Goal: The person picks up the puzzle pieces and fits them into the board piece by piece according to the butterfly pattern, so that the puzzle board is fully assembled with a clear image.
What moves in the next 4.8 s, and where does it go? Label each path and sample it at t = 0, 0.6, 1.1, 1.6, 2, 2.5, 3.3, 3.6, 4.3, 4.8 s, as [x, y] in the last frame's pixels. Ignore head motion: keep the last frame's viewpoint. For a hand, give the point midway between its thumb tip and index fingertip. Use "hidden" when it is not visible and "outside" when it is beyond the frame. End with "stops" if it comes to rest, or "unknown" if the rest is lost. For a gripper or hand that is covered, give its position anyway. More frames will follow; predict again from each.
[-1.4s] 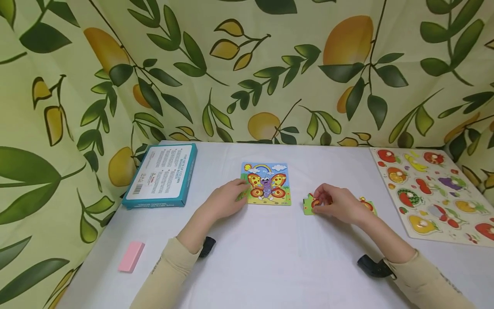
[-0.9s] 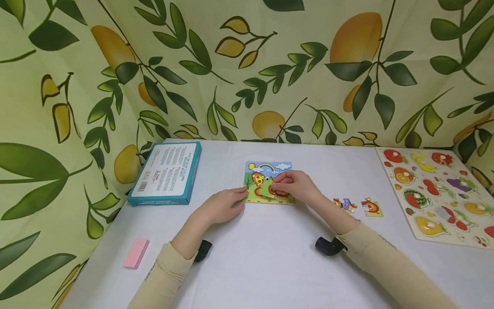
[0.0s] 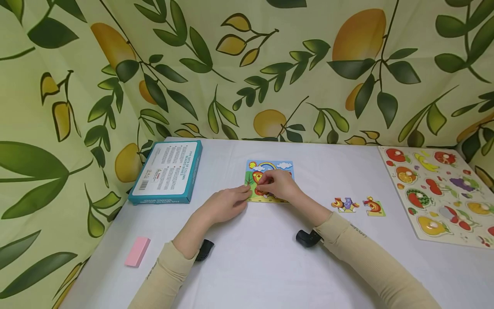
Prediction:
puzzle piece with purple butterfly body: [345, 205] [345, 205] [345, 205] [345, 205] [345, 205] [342, 205] [338, 204] [308, 199] [269, 189] [268, 191]
right hand: [261, 189] [261, 187] [261, 187] [261, 188] [260, 193] [312, 196] [349, 204] [318, 194] [278, 186] [275, 188]

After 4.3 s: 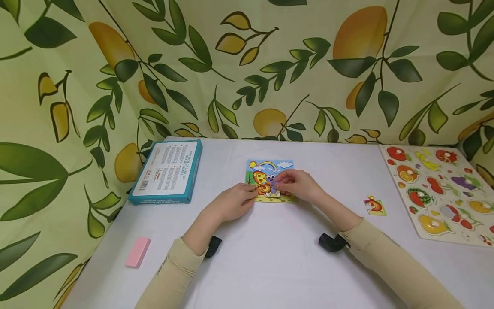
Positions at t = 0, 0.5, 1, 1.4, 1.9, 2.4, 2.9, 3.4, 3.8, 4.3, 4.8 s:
puzzle piece with red-orange wing: [375, 206] [375, 206] [375, 206] [375, 206] [375, 206] [375, 206] [375, 206] [375, 206] [375, 206] [375, 206] [347, 202]
left hand: [259, 198] [259, 197] [259, 198] [259, 198] [259, 198] [263, 200] [270, 201] [275, 201] stops
right hand: [278, 186] [275, 187] [275, 188] [275, 188] [274, 189] [274, 188] [277, 192] [296, 194] [352, 201] [379, 208] [357, 197]

